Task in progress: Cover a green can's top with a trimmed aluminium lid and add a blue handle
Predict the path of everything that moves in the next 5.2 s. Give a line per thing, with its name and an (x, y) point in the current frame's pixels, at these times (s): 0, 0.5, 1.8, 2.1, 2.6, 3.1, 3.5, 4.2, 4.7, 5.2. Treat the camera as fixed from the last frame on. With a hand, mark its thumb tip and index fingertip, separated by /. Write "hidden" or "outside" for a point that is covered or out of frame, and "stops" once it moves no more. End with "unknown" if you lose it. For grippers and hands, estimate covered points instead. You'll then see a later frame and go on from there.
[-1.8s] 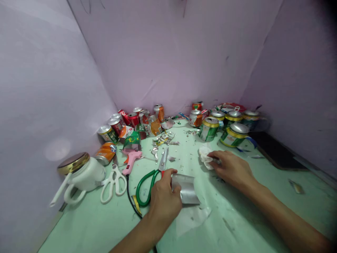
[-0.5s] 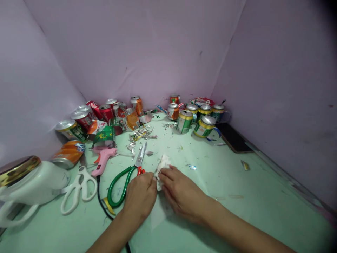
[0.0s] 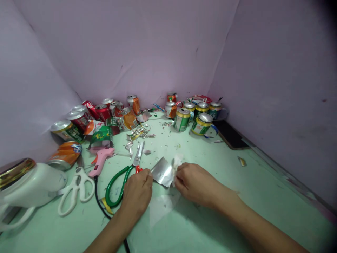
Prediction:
aluminium sheet piece: (163, 172) (168, 175) (180, 150) (181, 148) (184, 146) (187, 145) (184, 150) (180, 150) (157, 139) (156, 141)
crumpled white tissue: (177, 167) (200, 145) stops
red and green scissors: (131, 171) (131, 171) (125, 173) (142, 180) (143, 178) (153, 180) (152, 181) (148, 183) (135, 173) (136, 173)
left hand: (149, 174)/(150, 186) (153, 174)/(149, 188) (139, 168)/(130, 161) (148, 181)/(145, 164) (143, 181)/(147, 166) (146, 185)/(149, 166) (146, 187)/(151, 165) (139, 187)/(147, 167) (122, 188)/(135, 164) (130, 176)/(138, 166)
right hand: (177, 178)/(181, 188) (181, 158)/(176, 146) (188, 143)/(182, 143) (190, 143)/(185, 140) (195, 141)/(190, 138) (199, 139)/(191, 139) (195, 144)/(187, 144) (188, 143)/(183, 144) (162, 132)/(159, 131) (160, 131)/(157, 135)

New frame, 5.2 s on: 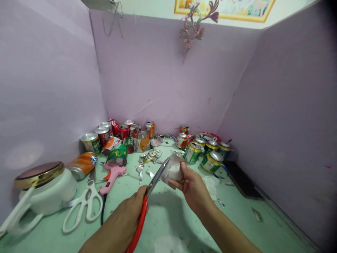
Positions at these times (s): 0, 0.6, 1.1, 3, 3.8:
aluminium sheet piece: (174, 170) (173, 172) (172, 174) (158, 167) (156, 174)
red and green scissors: (146, 199) (146, 200) (146, 199) (136, 187) (130, 185)
left hand: (144, 201)/(151, 191) (144, 202)/(151, 194) (145, 203)/(151, 192) (144, 189)/(141, 197) (137, 183)/(134, 193)
right hand: (179, 162)/(174, 164) (179, 164)/(174, 167) (177, 166)/(173, 171) (161, 158)/(160, 163) (157, 164)/(156, 171)

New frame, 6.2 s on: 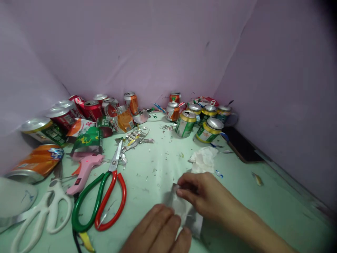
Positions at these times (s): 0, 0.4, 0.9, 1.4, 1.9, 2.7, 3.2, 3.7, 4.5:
aluminium sheet piece: (184, 211) (178, 204) (179, 205) (178, 205) (178, 204) (178, 203) hidden hidden (177, 205)
crumpled white tissue: (204, 160) (204, 160) (177, 164) (171, 139) (161, 138) (189, 146) (193, 143) stops
left hand: (176, 238)/(184, 231) (184, 237)/(192, 224) (183, 237)/(192, 225) (184, 238)/(191, 225) (186, 239)/(192, 224) (183, 236)/(189, 219) unknown
right hand: (180, 191)/(178, 193) (190, 175)/(182, 172) (185, 169)/(177, 170) (178, 151)/(175, 156) (171, 123)/(167, 121) (200, 146)/(187, 138) outside/(327, 156) (295, 175)/(284, 171) (196, 200)/(185, 196)

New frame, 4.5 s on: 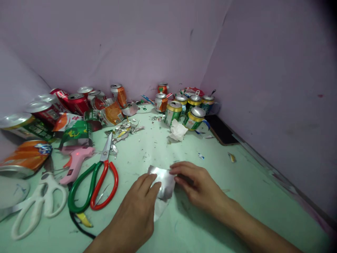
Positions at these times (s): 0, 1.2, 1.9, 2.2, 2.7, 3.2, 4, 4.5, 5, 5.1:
aluminium sheet piece: (162, 183) (162, 161) (151, 189) (147, 195) (155, 212) (156, 196) (170, 176) (171, 173) (170, 181) (163, 217)
red and green scissors: (100, 172) (95, 165) (113, 188) (115, 187) (131, 207) (129, 200) (129, 196) (98, 200) (107, 204) (99, 197)
left hand: (146, 199)/(161, 183) (112, 179)/(103, 167) (135, 185)/(124, 173) (133, 184)/(125, 172) (133, 202)/(137, 187) (139, 192)/(136, 180) (121, 194)/(132, 175) (115, 189)/(119, 183) (120, 192)/(119, 185) (119, 188)/(118, 180)
right hand: (177, 177)/(168, 174) (174, 168)/(170, 159) (160, 188)/(156, 183) (155, 199)/(156, 182) (166, 211)/(156, 197) (156, 176)/(156, 186) (175, 154)/(168, 165) (176, 152)/(170, 164) (172, 161)/(164, 174) (162, 182)/(154, 195)

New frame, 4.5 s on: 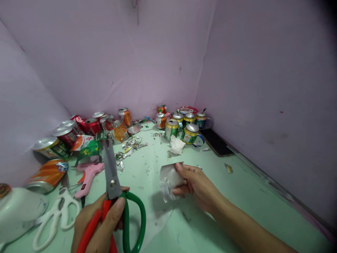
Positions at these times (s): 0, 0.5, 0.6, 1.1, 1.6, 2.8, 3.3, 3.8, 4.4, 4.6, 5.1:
aluminium sheet piece: (171, 182) (170, 189) (164, 219) (170, 238) (172, 179) (168, 193) (164, 187) (166, 206) (154, 194) (147, 186) (143, 168)
red and green scissors: (113, 204) (121, 206) (115, 200) (125, 204) (127, 203) (136, 205) (135, 202) (132, 195) (137, 194) (123, 193) (119, 190)
left hand: (126, 194)/(128, 192) (130, 195)/(129, 192) (130, 192)/(128, 188) (127, 222)/(145, 191) (130, 193)/(135, 177) (125, 207)/(137, 181) (125, 213)/(137, 185) (146, 197)/(143, 186) (134, 191)/(134, 178) (135, 184)/(127, 176) (136, 181)/(130, 176)
right hand: (174, 163)/(170, 174) (170, 170)/(165, 183) (163, 188)/(157, 202) (173, 210)/(176, 226) (174, 162)/(171, 174) (169, 171)/(169, 187) (165, 173)/(171, 179) (159, 190)/(164, 190) (152, 213)/(152, 182) (151, 199)/(151, 187) (154, 158)/(152, 159)

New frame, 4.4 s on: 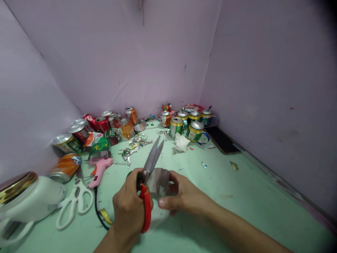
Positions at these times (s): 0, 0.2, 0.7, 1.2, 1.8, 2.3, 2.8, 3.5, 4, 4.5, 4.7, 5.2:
aluminium sheet piece: (160, 186) (153, 178) (149, 163) (165, 143) (159, 154) (159, 152) (165, 160) (171, 159) (168, 165) stops
red and green scissors: (144, 186) (131, 184) (128, 181) (135, 182) (141, 182) (140, 180) (124, 180) (137, 177) (142, 181) (141, 182) (142, 182) (140, 184)
left hand: (141, 183)/(141, 171) (142, 176)/(134, 169) (143, 173)/(137, 169) (135, 180)/(134, 166) (136, 184)/(137, 168) (137, 187)/(142, 177) (131, 178)/(133, 169) (134, 176)/(138, 162) (136, 185)/(141, 166) (134, 186)/(141, 168) (134, 188)/(142, 169) (136, 186)/(142, 171)
right hand: (158, 201)/(157, 175) (157, 189)/(156, 180) (159, 153)/(157, 154) (174, 140)/(175, 143) (170, 151)/(167, 152) (168, 150)/(167, 152) (166, 150)/(165, 152) (171, 147)/(172, 151) (165, 153)/(167, 157) (166, 154)/(169, 159) (165, 154)/(168, 158) (167, 156)/(166, 157)

